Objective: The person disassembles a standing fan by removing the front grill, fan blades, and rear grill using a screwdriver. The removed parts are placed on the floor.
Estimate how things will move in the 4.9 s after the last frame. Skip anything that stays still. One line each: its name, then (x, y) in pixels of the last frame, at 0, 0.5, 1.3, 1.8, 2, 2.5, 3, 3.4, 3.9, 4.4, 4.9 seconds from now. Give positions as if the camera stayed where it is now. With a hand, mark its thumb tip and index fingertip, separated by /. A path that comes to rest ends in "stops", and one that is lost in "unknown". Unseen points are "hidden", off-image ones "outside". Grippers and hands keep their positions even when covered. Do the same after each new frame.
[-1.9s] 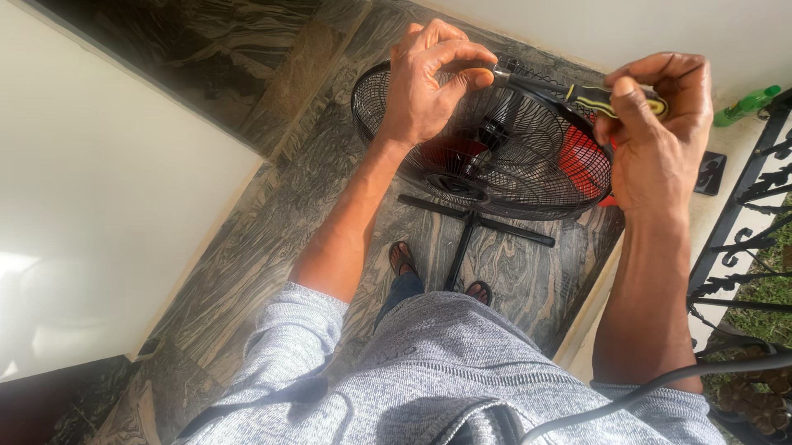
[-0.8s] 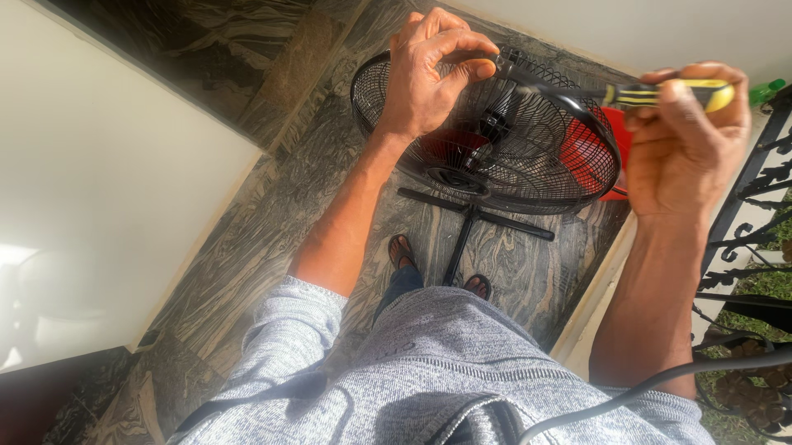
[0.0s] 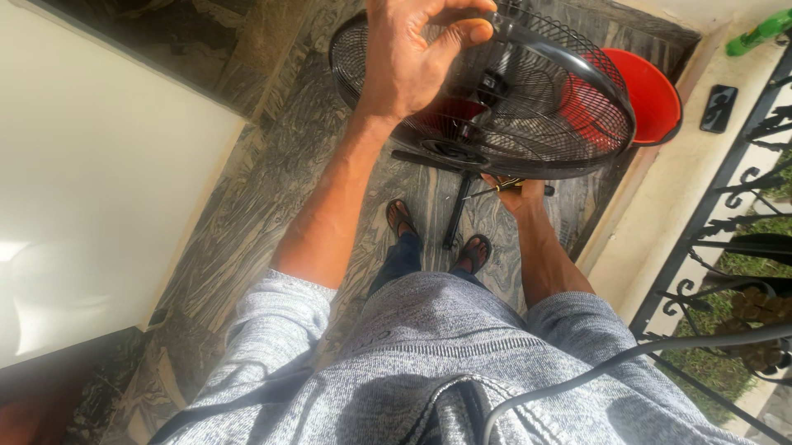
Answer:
yellow and black screwdriver: (500, 187) (486, 189) (481, 206) (489, 217) (492, 221) (501, 232) (436, 103) (356, 37) outside outside (430, 20)
black wire front fan grill: (480, 109) (488, 125) (478, 142) (451, 201) (432, 222) (324, 257) (219, 115) outside outside outside outside
left hand: (484, 20)/(488, 2) (504, 60)/(497, 29) (485, 87)/(483, 56) (446, 223)/(440, 198) (406, 267)/(408, 239) (318, 250)/(311, 234) (220, 102)/(211, 90) outside outside outside outside
right hand: (532, 156)/(511, 154) (525, 155)/(509, 150) (513, 177)/(506, 175) (497, 199)/(491, 200) (488, 203)/(482, 210) (495, 200)/(492, 200) (426, 117)/(431, 103) (344, 43)/(348, 43) outside outside (449, 5)/(446, 5)

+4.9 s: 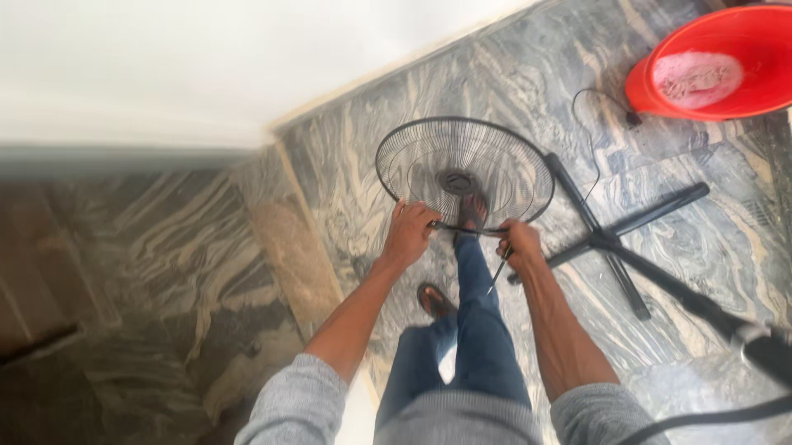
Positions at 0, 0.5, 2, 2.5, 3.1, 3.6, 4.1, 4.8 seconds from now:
yellow and black screwdriver: (505, 257) (498, 177) (603, 364) outside outside outside outside outside
black wire front fan grill: (463, 177) (502, 103) (581, 128) (581, 128) (581, 128) (581, 128) (581, 128) hidden
left hand: (432, 228)/(441, 215) (456, 176)/(453, 156) (434, 242)/(435, 222) (666, 334)/(671, 304) outside outside outside outside
right hand: (504, 223)/(502, 226) (505, 154)/(515, 153) (629, 361)/(616, 360) outside outside outside outside outside

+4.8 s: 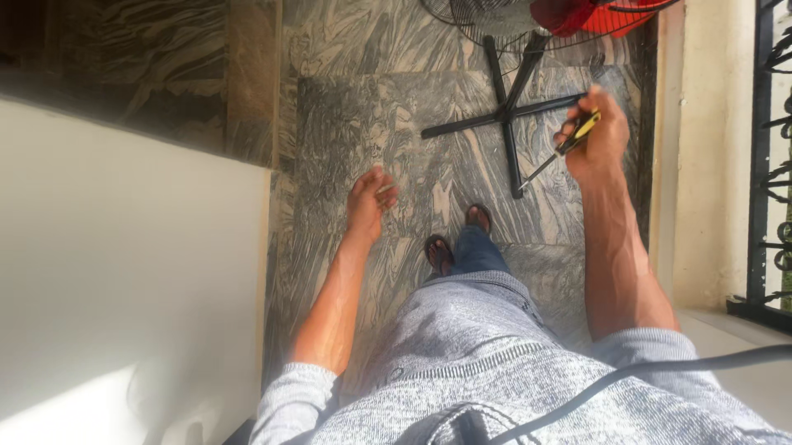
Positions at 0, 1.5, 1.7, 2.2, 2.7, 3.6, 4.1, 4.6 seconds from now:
yellow and black screwdriver: (568, 143) (627, 28) (630, 30) (633, 33) (643, 38) (624, 69) (626, 85) (659, 172)
round black blade cap: hidden outside (636, 3) (630, 5) (636, 3) (612, 20) (621, 39) (681, 126)
small red fan blade: (563, 12) outside (600, 3) outside outside (585, 10) (593, 17) outside
left hand: (381, 174)/(380, 166) outside outside outside (607, 2)/outside (605, 3)/outside (608, 11)/outside (549, 157)/(548, 130)
right hand: (599, 89)/(591, 102) outside outside outside/(649, 8) outside/(664, 0) (616, 27)/(637, 29) (642, 39)/(642, 34) (705, 146)/(698, 129)

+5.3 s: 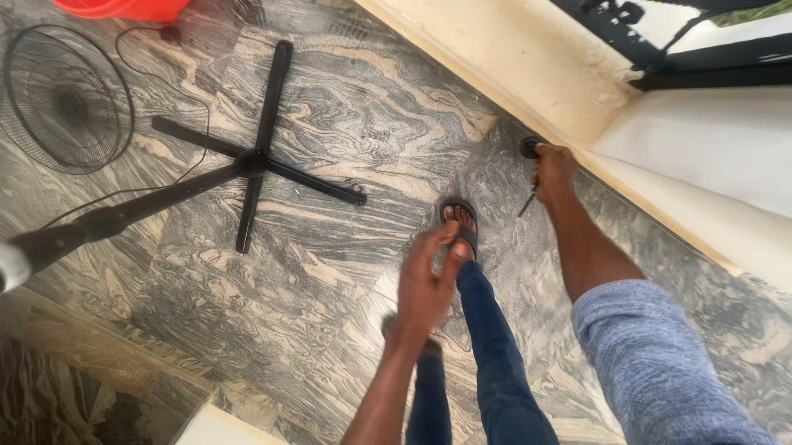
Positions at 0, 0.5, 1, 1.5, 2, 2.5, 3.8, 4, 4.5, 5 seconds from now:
yellow and black screwdriver: (535, 189) (544, 143) (390, 234) outside outside outside (510, 186) (507, 113) (491, 61) (411, 136)
round black blade cap: (531, 147) (541, 70) stops
small red fan blade: outside outside outside outside outside outside (486, 114) (500, 34) outside outside
left hand: (461, 248)/(453, 228) (440, 257)/(436, 245) (330, 307)/(317, 287) outside outside outside (426, 169)/(416, 157) (423, 154)/(416, 148) (412, 162)/(406, 157) (333, 187)/(322, 176)
right hand: (537, 147)/(539, 154) (549, 111)/(549, 108) (374, 239)/(371, 230) outside outside outside (488, 156)/(489, 152) (504, 77)/(502, 71) (490, 30)/(496, 19) (387, 144)/(384, 134)

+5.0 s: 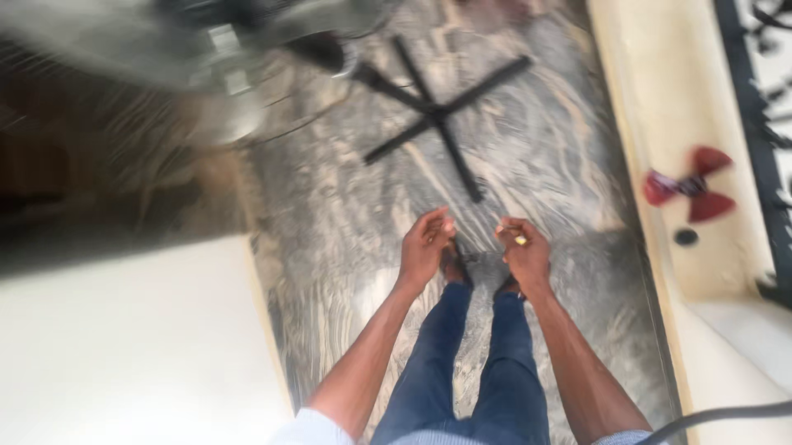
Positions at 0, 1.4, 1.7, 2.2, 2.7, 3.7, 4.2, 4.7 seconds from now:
yellow and black screwdriver: (520, 241) (288, 155) (287, 158) (286, 164) hidden hidden hidden hidden
large clear fan blade: (229, 74) (330, 94) (330, 97) (338, 105) (505, 213) (649, 151) (703, 100) (684, 85)
left hand: (449, 226)/(445, 210) (166, 151)/(210, 120) (143, 181)/(203, 136) (162, 194)/(226, 148) (354, 199)/(404, 190) (598, 170)/(586, 165) (542, 205)/(530, 206) (574, 195)/(563, 195)
right hand: (500, 230)/(503, 221) (242, 144)/(288, 98) (237, 141)/(293, 100) (237, 146)/(295, 106) (475, 227)/(537, 214) (642, 165)/(671, 143) (685, 114)/(726, 99) (633, 160)/(648, 150)

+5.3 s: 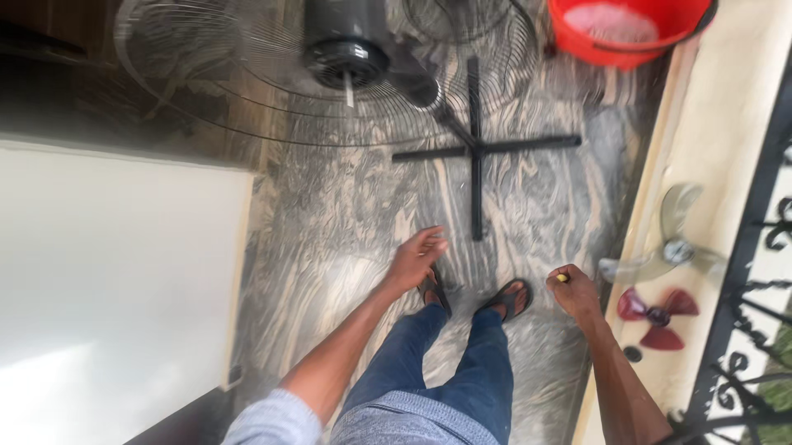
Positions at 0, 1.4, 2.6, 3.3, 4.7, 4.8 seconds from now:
yellow and black screwdriver: (562, 278) (544, 218) (605, 156) (632, 138) (634, 49) (642, 56)
left hand: (443, 246)/(441, 229) (407, 166)/(397, 148) (500, 171)/(504, 159) (530, 22)/(507, 14) outside outside
right hand: (551, 279)/(553, 276) (544, 196)/(541, 190) (600, 163)/(612, 155) (614, 152)/(647, 128) (636, 58)/(637, 61) (623, 57)/(628, 62)

